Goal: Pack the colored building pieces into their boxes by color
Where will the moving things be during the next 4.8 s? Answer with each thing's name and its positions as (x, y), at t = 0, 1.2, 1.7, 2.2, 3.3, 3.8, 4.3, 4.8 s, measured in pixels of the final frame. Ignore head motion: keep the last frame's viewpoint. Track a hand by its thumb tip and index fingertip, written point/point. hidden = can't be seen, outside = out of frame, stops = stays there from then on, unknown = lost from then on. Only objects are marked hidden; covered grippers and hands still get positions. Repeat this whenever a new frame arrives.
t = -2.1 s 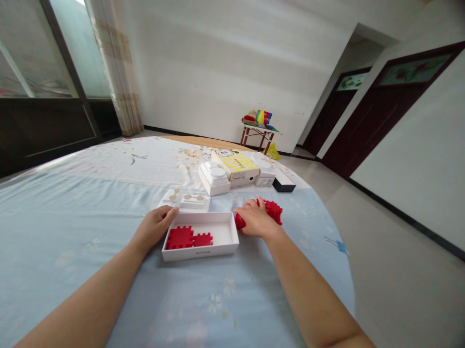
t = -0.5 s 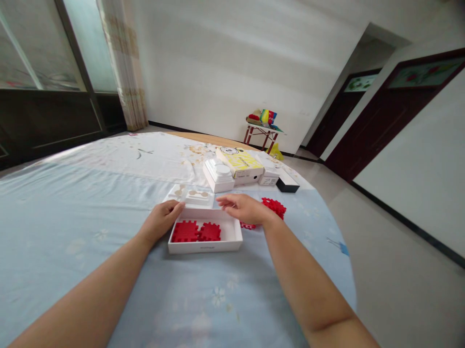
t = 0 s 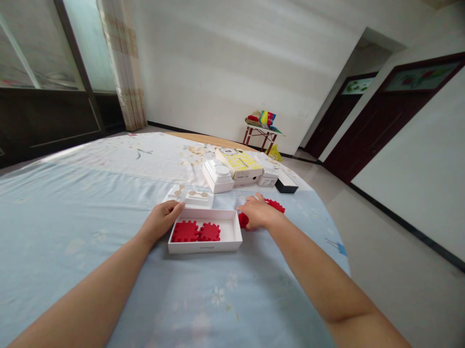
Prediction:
red square building piece: (243, 219) (239, 197) (183, 230) stops
right hand: (249, 228)/(239, 217) (239, 211)/(236, 184) (186, 245)/(177, 211) (185, 242)/(179, 214) (211, 227)/(206, 217) (209, 226)/(199, 217) (210, 226)/(201, 222) (207, 223)/(194, 217)

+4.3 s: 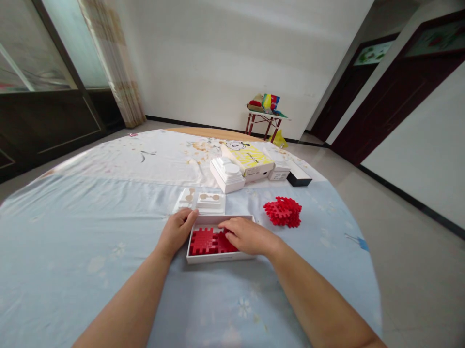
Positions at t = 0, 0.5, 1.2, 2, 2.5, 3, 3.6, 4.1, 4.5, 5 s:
red window building piece: hidden hidden hidden (275, 208) (277, 209) (253, 217) (227, 234) stops
right hand: (227, 233)/(217, 228) (225, 232)/(210, 226) (286, 209)/(280, 192) (283, 222)/(271, 199) (286, 221)/(274, 200) (258, 235)/(248, 204) (235, 242)/(225, 216) (239, 236)/(225, 224) (242, 234)/(224, 222) (274, 209)/(268, 191)

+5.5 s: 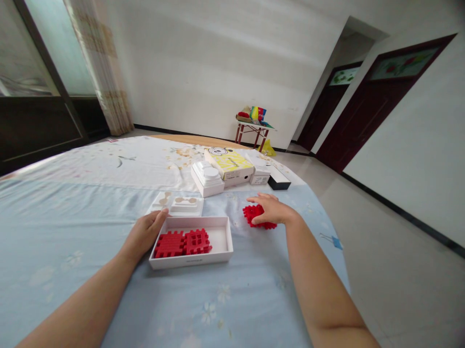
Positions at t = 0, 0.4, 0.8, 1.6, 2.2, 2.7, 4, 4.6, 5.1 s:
red open-frame building piece: hidden (254, 215) (253, 216) (253, 216) (235, 207) (227, 208) hidden (224, 213) (224, 213)
red window building piece: hidden hidden hidden hidden (254, 223) (254, 223) (221, 229) (218, 237) (218, 236)
right hand: (254, 223)/(248, 201) (258, 225)/(248, 203) (257, 230)/(244, 209) (255, 229)/(245, 207) (234, 220)/(227, 199) (228, 221)/(223, 201) (226, 239)/(209, 221) (224, 239)/(216, 227) (236, 216)/(229, 207)

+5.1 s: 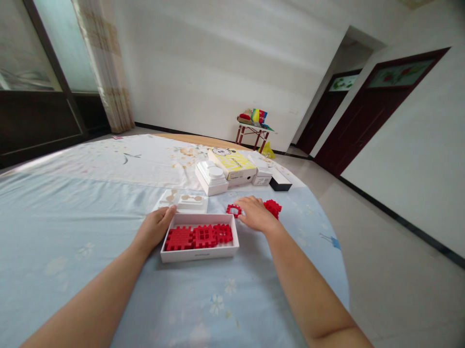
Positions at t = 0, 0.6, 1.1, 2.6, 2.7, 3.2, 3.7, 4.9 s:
red open-frame building piece: (234, 211) (239, 208) (227, 230) (219, 238) (220, 237) (222, 235) (222, 235) hidden
red lattice building piece: hidden hidden hidden (257, 217) (257, 217) (258, 215) (255, 215) (224, 231)
right hand: (241, 214)/(234, 205) (239, 216)/(237, 201) (232, 239)/(227, 224) (220, 229)/(205, 225) (218, 229)/(205, 225) (257, 222)/(253, 203) (256, 223)/(251, 210) (265, 200)/(264, 189)

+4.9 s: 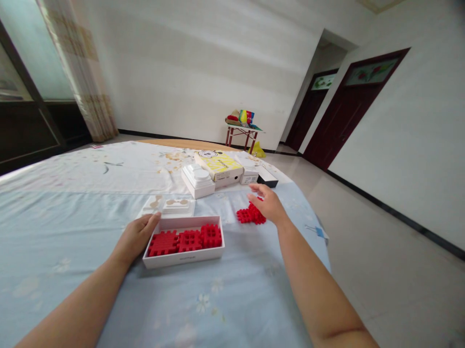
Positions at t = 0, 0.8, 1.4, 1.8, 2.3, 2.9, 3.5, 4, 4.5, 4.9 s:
small stack of red building pieces: (257, 205) (258, 202) (202, 221) (180, 218) (175, 217) (184, 214) (169, 223) stops
left hand: (162, 217)/(159, 229) (162, 217)/(161, 229) (161, 217)/(160, 231) (158, 215)/(163, 229) (171, 215)/(180, 214) (176, 222)/(181, 213) (156, 214)/(161, 222) (158, 215)/(163, 222) (162, 216)/(164, 223) (162, 217)/(164, 222)
right hand: (248, 198)/(248, 188) (255, 207)/(258, 194) (203, 237)/(198, 210) (181, 232)/(172, 207) (176, 232)/(163, 206) (181, 221)/(177, 208) (169, 232)/(165, 215) (183, 228)/(176, 227) (236, 204)/(233, 198) (253, 213)/(259, 202)

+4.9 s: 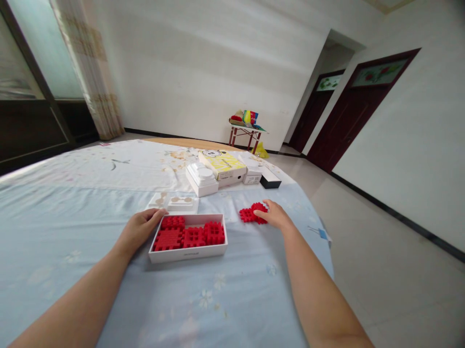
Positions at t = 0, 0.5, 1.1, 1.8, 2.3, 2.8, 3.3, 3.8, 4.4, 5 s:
red solid building piece: (259, 209) (261, 208) (259, 204) (248, 206) (247, 206) (234, 225) (233, 226) (233, 226) hidden hidden
red toothed building piece: hidden hidden hidden hidden hidden (243, 222) (245, 221) (226, 204) (195, 221) (195, 223)
right hand: (256, 212)/(262, 202) (258, 212)/(263, 202) (257, 213)/(258, 198) (249, 213)/(247, 198) (249, 214)/(246, 198) (241, 233)/(230, 211) (249, 229)/(239, 212) (230, 211)/(224, 195) (204, 221)/(194, 206) (207, 217)/(199, 213)

